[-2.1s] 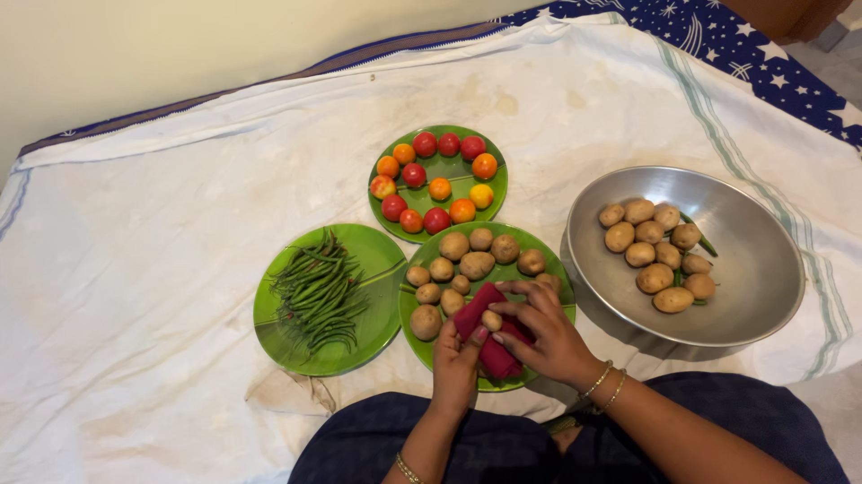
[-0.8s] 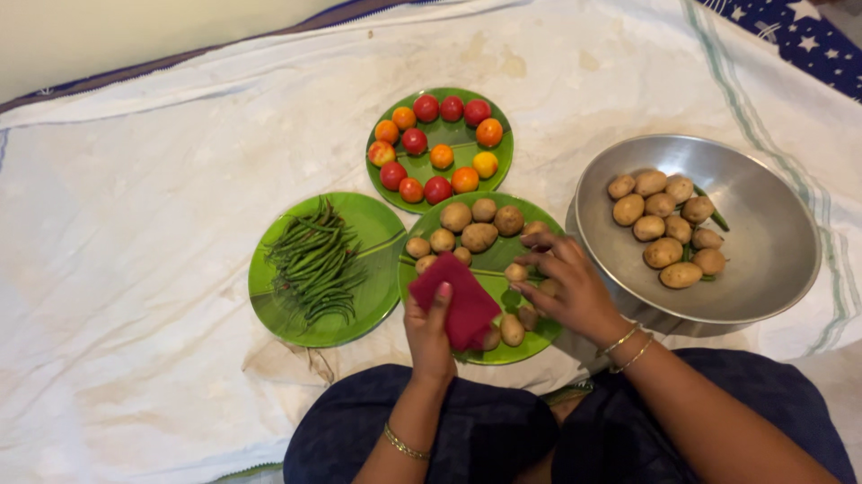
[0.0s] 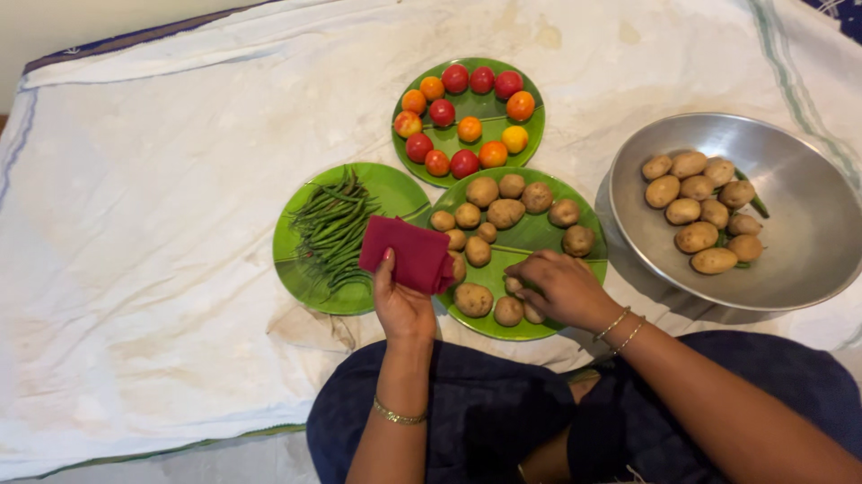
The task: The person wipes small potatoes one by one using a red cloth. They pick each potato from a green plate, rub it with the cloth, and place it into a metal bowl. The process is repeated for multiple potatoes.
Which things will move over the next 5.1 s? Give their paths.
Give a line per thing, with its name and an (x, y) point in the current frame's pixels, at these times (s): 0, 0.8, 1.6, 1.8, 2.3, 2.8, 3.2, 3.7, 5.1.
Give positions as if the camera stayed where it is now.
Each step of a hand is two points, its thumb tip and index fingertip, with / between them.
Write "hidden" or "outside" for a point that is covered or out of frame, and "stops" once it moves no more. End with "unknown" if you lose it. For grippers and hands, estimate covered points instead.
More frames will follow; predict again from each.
red cloth: (408, 254) (421, 278) (669, 215) (587, 234) (414, 297) (410, 258) (433, 258) (482, 261) (472, 264)
small round potato: (737, 194) (737, 194) (737, 194) (737, 194) (732, 194) (728, 195) (725, 195) (542, 260) (492, 265)
left hand: (387, 253)/(389, 234) (405, 277)/(391, 265) (625, 204)/(635, 162) (539, 227)/(554, 181) (375, 285)/(402, 266) (386, 271)/(394, 237) (416, 266)/(421, 239) (457, 268)/(458, 238) (476, 263)/(472, 245)
right hand: (519, 295)/(510, 275) (497, 286)/(486, 264) (556, 281)/(571, 210) (559, 251)/(562, 207) (734, 142)/(745, 128) (723, 186)/(735, 177) (710, 194)/(748, 181) (549, 279)/(544, 244) (503, 290)/(499, 252)

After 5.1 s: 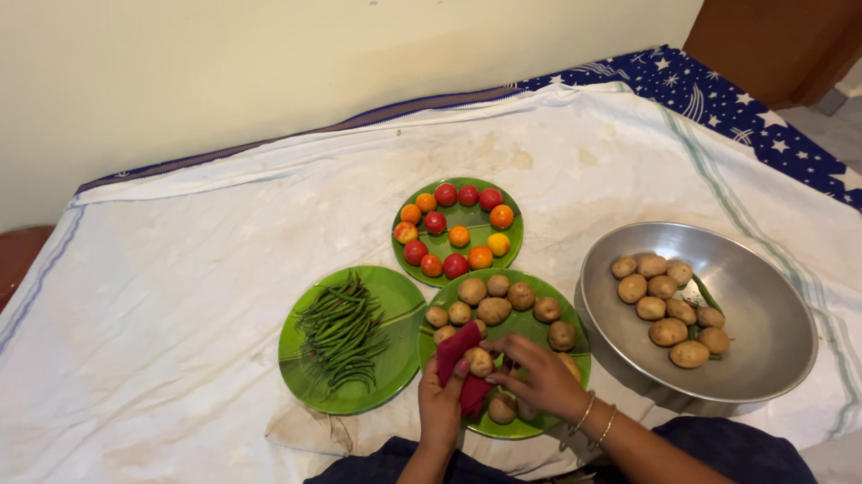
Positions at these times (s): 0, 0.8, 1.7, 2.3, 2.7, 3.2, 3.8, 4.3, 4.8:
red cloth: (461, 360) (470, 351) (478, 351) (479, 357) (477, 344) (474, 353) (476, 354) (473, 346) (475, 358)
small round potato: (478, 360) (492, 346) (496, 345) (495, 348) (484, 348) (494, 345) (492, 350) (483, 351) (494, 343)
left hand: (464, 360)/(461, 342) (477, 352)/(471, 334) (498, 368)/(482, 335) (492, 362)/(484, 340) stops
right hand: (489, 385)/(483, 348) (504, 369)/(501, 338) (504, 371)/(506, 339) (500, 371)/(501, 336) (498, 374)/(493, 351) (499, 371)/(497, 332) (494, 372)/(495, 336) (499, 373)/(496, 350) (501, 370)/(499, 333)

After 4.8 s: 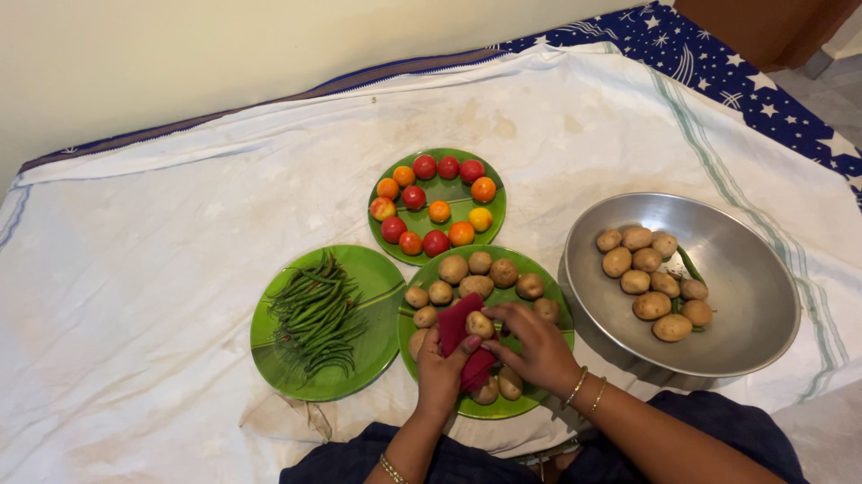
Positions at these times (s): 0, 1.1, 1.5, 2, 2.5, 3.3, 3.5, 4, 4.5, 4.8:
red cloth: (461, 336) (458, 327) (457, 331) (463, 328) stops

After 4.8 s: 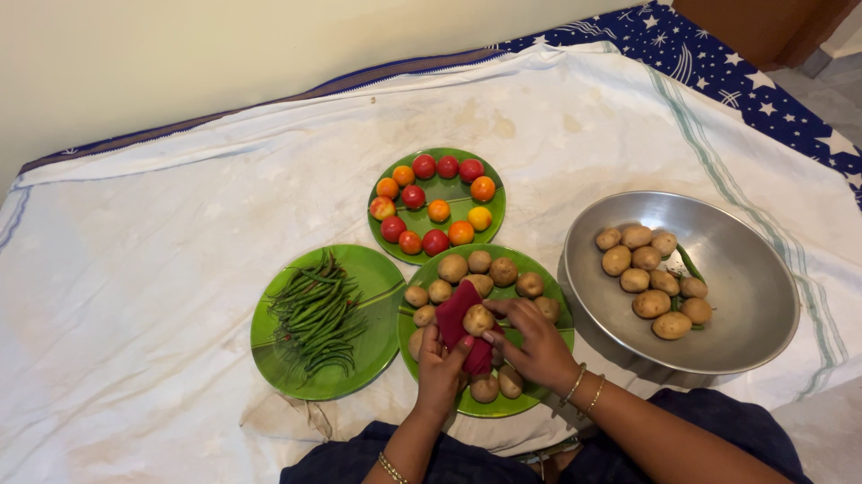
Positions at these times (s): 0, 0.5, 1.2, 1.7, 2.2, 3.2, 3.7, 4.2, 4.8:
red cloth: (461, 323) (462, 317) (471, 339) (472, 337) (467, 326) (496, 357) (484, 344) (474, 333) (451, 326)
small round potato: (478, 320) (469, 333) (484, 313) (479, 318) (475, 340) hidden hidden hidden (465, 344)
left hand: (469, 338)/(456, 307) (470, 336)/(458, 306) (475, 338)/(467, 315) (465, 333)/(465, 312) (454, 332)/(463, 315) (469, 339)/(485, 327) (446, 336)/(476, 325) (426, 334)/(468, 320) (446, 360)/(432, 308)
right hand: (486, 339)/(485, 302) (481, 348)/(479, 313) (493, 334)/(489, 301) (487, 339)/(488, 300) (482, 361)/(476, 318) (493, 330)/(488, 309) (477, 376)/(458, 352) (470, 389)/(450, 352) (477, 393)/(479, 328)

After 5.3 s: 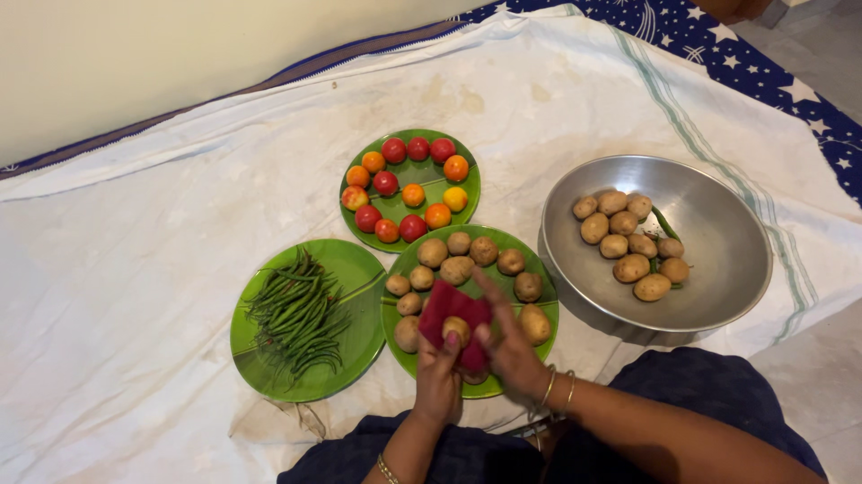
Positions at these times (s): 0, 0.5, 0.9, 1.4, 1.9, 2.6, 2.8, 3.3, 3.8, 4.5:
red cloth: (454, 320) (491, 339) (491, 328) (502, 360) (498, 376) (508, 323) (543, 294) (668, 212) (620, 254) (615, 272)
small round potato: (455, 331) (495, 345) (507, 331) (489, 344) (492, 357) (449, 330) (437, 329) hidden hidden hidden
left hand: (451, 331)/(446, 298) (482, 340)/(459, 304) (513, 359)/(501, 321) (497, 358)/(488, 320) (503, 373)/(486, 316) (464, 340)/(444, 301) (455, 334)/(442, 297) (470, 345)/(475, 330) (469, 346)/(476, 330) (493, 353)/(485, 330)
right hand: (479, 327)/(478, 275) (491, 320)/(476, 308) (503, 297)/(494, 311) (489, 317)/(479, 319) (486, 334)/(469, 329) (506, 295)/(503, 300) (547, 257)/(539, 260) (675, 180)/(678, 175) (599, 237)/(610, 228) (591, 261)/(600, 245)

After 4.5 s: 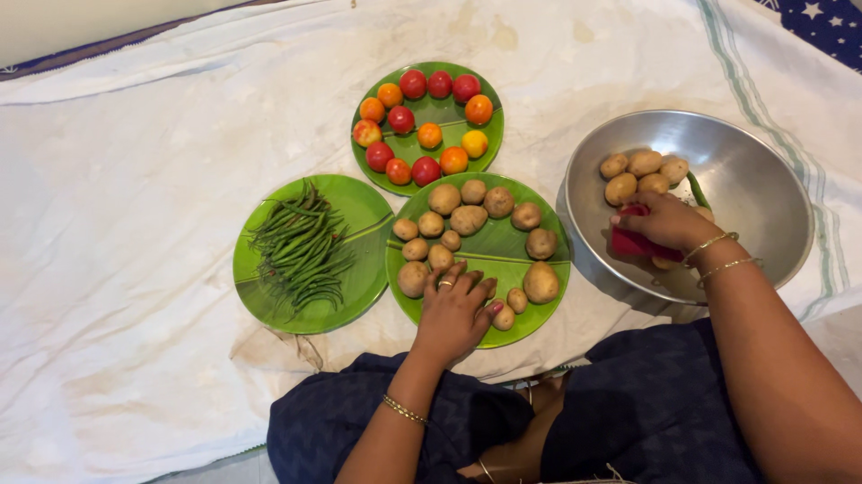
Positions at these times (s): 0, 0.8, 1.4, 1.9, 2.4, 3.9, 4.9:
red cloth: (637, 235) (610, 237) (498, 295) (509, 303) (527, 256) (496, 270) (497, 308)
small oval potato: hidden hidden (484, 275) (490, 293) (499, 295) (507, 280) (501, 284)
left hand: (498, 306)/(493, 283) (485, 298)/(487, 281) (484, 300)/(477, 265) (494, 309)/(484, 277) (505, 317)/(485, 279) (502, 304)/(498, 272) (509, 311)/(493, 269)
right hand: (614, 222)/(626, 205) (600, 238)/(604, 211) (495, 273)/(485, 259) (502, 265)/(494, 274) (536, 235)/(537, 214) (493, 272)/(489, 254) (504, 261)/(488, 266)

